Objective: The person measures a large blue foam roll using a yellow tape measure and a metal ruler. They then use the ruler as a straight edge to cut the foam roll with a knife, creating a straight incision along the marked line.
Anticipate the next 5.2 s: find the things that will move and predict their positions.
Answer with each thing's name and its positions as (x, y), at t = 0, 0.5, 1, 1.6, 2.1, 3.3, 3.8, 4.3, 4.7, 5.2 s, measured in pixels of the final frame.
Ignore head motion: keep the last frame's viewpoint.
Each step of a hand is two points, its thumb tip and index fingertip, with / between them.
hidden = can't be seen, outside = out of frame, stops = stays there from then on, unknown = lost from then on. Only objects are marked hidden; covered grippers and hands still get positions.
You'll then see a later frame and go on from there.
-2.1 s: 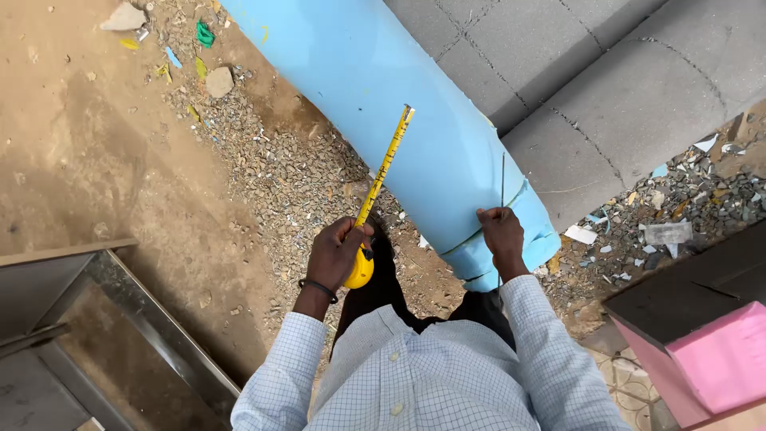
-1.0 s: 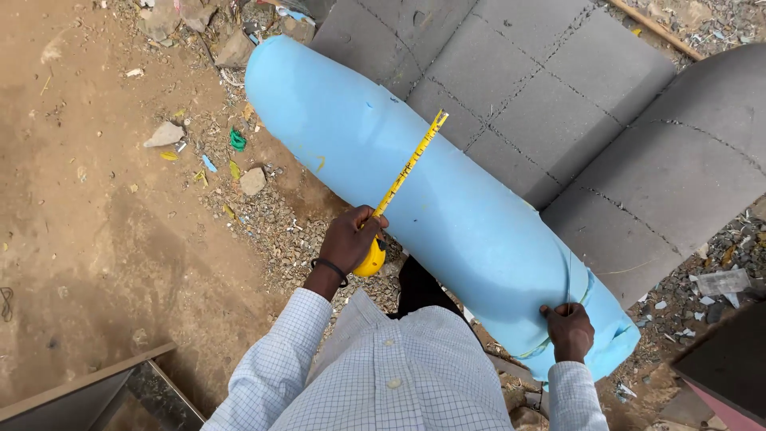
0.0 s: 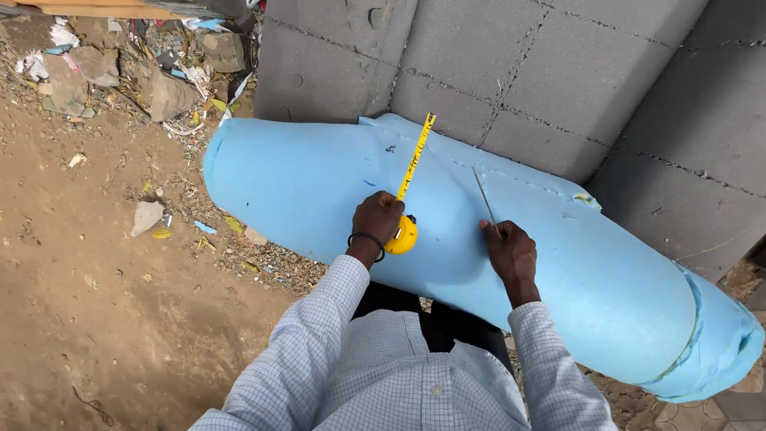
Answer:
yellow tape measure: (402, 235) (402, 218) (408, 203) (396, 214) (397, 192) (403, 189) (403, 181) (404, 182) (402, 172) (391, 154)
thin metal ruler-like blade: (496, 225) (436, 176) (426, 129) (407, 128) (443, 136) (487, 120) (470, 118) (475, 122) (472, 126) (451, 113)
left hand: (401, 204)/(399, 206) (405, 190)/(404, 198) (407, 160)/(400, 148) (392, 166)/(398, 161) (392, 158)/(395, 154) (399, 159)/(395, 155) (398, 151)/(397, 150) (398, 154)/(397, 149) (393, 148)/(397, 143) (379, 136)/(384, 119)
right hand: (486, 222)/(493, 240) (418, 166)/(414, 176) (417, 138)/(415, 147) (404, 141)/(404, 150) (431, 135)/(438, 153) (465, 118)/(454, 120) (450, 118)/(442, 118) (458, 126)/(447, 128) (454, 132)/(440, 133) (421, 121)/(410, 120)

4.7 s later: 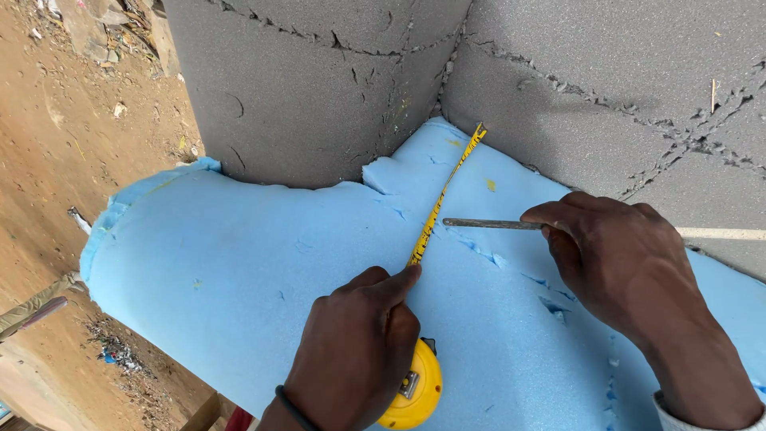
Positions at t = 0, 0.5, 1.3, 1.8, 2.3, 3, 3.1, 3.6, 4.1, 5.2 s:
yellow tape measure: (409, 383) (377, 380) (380, 377) (381, 378) (380, 377) (422, 398) (419, 396) (420, 392) (416, 388) outside
thin metal ruler-like blade: (610, 229) (562, 199) (590, 216) (611, 229) (663, 260) (691, 286) (719, 304) (765, 336) outside outside
left hand: (400, 311)/(420, 267) (361, 308)/(385, 248) (365, 308)/(387, 248) (363, 308)/(388, 251) (362, 306)/(388, 251) (392, 340)/(429, 282) (388, 337)/(427, 281) (390, 326)/(428, 281) (387, 324)/(426, 281) (397, 385)/(436, 333)
right hand: (561, 232)/(529, 219) (485, 205)/(462, 194) (525, 215)/(496, 210) (542, 230)/(517, 220) (603, 259)/(569, 246) (631, 287)/(595, 268) (669, 305)/(633, 285) (691, 329)/(650, 305) (709, 330)/(667, 304) outside

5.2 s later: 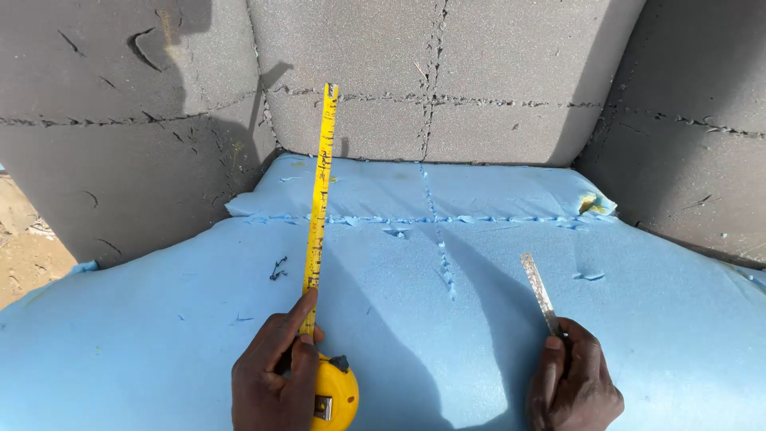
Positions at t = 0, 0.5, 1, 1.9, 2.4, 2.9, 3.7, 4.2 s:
yellow tape measure: (332, 395) outside outside (399, 418) (368, 308) (382, 281) (388, 100) (121, 222)
thin metal ruler-like blade: (554, 326) (559, 359) (559, 362) (546, 319) (525, 246) (609, 192) (422, 78) (504, 112)
left hand: (299, 342)/(313, 291) (351, 392)/(370, 337) (379, 386)/(390, 339) (362, 364)/(365, 319) (372, 329)/(363, 288) (387, 276)/(397, 293) (367, 106)/(376, 103) (171, 193)/(164, 191)
right hand: (561, 342)/(561, 324) (548, 335)/(546, 315) (547, 333)/(546, 314) (547, 332)/(551, 308) (539, 218)/(517, 192) (534, 171)/(511, 193) (444, 102)/(437, 100) (515, 119)/(509, 116)

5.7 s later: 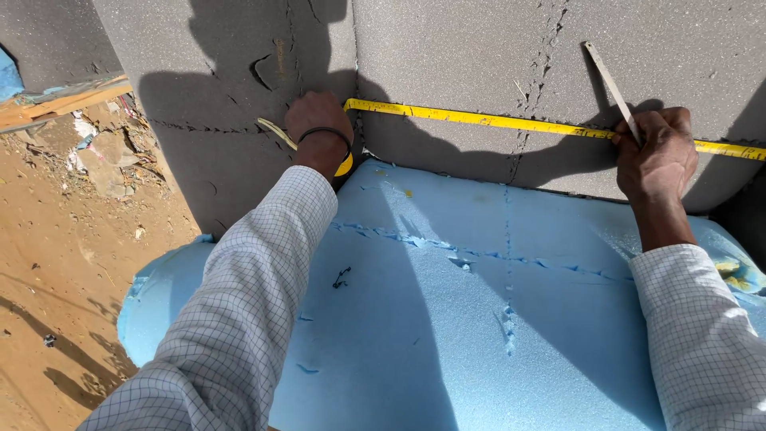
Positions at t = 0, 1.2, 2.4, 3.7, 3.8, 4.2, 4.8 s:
yellow tape measure: (342, 162) (341, 161) (340, 162) (339, 168) (339, 170) (341, 174) (359, 171)
left hand: (335, 119)/(330, 118) (343, 121)/(326, 117) (339, 123)/(323, 117) (336, 133)/(323, 125) (336, 135)/(322, 127) (336, 139)/(325, 129) (357, 135)/(343, 124)

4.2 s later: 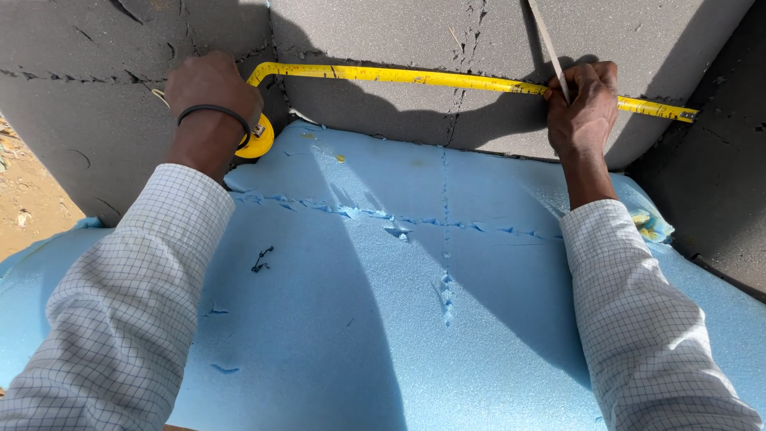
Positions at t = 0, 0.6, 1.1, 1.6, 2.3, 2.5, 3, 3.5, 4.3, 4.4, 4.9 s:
yellow tape measure: (256, 138) (279, 134) (276, 131) (276, 130) (344, 116) (385, 123) (410, 123) (398, 129) (283, 415) (294, 404) (298, 394)
thin metal ruler-like blade: (555, 62) (556, 64) (555, 65) (554, 65) (551, 61) (552, 63) (552, 60) (551, 56) (521, 152) (527, 145) (516, 112)
left hand: (247, 95)/(232, 82) (273, 90)/(255, 77) (268, 89)/(251, 77) (272, 85)/(247, 73) (353, 75)/(354, 67) (406, 90)/(406, 86) (434, 91)/(428, 88) (428, 95)/(423, 94) (264, 331)/(276, 362) (268, 328)/(275, 359) (272, 325)/(279, 356)
right hand: (551, 88)/(558, 84) (549, 88)/(556, 85) (546, 91)/(554, 84) (546, 90)/(554, 85) (545, 91)/(552, 83) (547, 91)/(552, 83) (548, 90)/(550, 82) (544, 85)/(547, 77) (486, 145)/(480, 161) (480, 152)/(472, 161) (468, 130)/(459, 133)

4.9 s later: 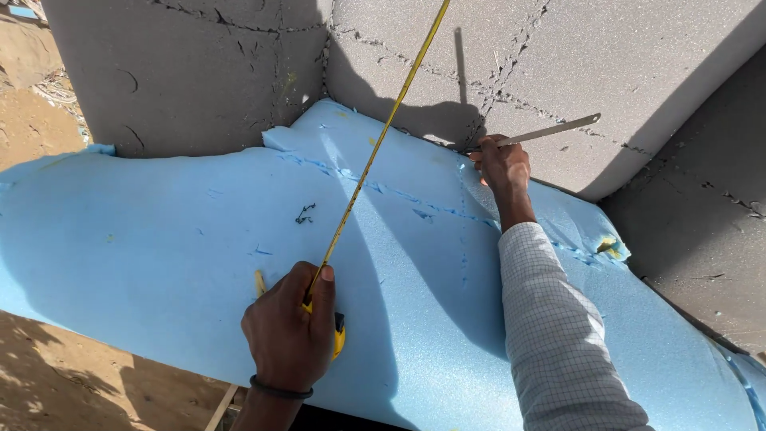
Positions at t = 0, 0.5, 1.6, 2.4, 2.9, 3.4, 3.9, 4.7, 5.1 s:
thin metal ruler-like blade: (530, 135) (548, 135) (553, 161) (527, 150) (542, 166) (518, 141) (516, 135) (531, 168) (530, 168)
right hand: (488, 142)/(477, 143) (495, 147)/(483, 151) (497, 157)/(483, 162) (486, 145)/(477, 152) (491, 156)/(480, 158) (480, 139)/(472, 146) (482, 143)/(470, 149) (485, 164)/(476, 165) (483, 168)/(477, 166)

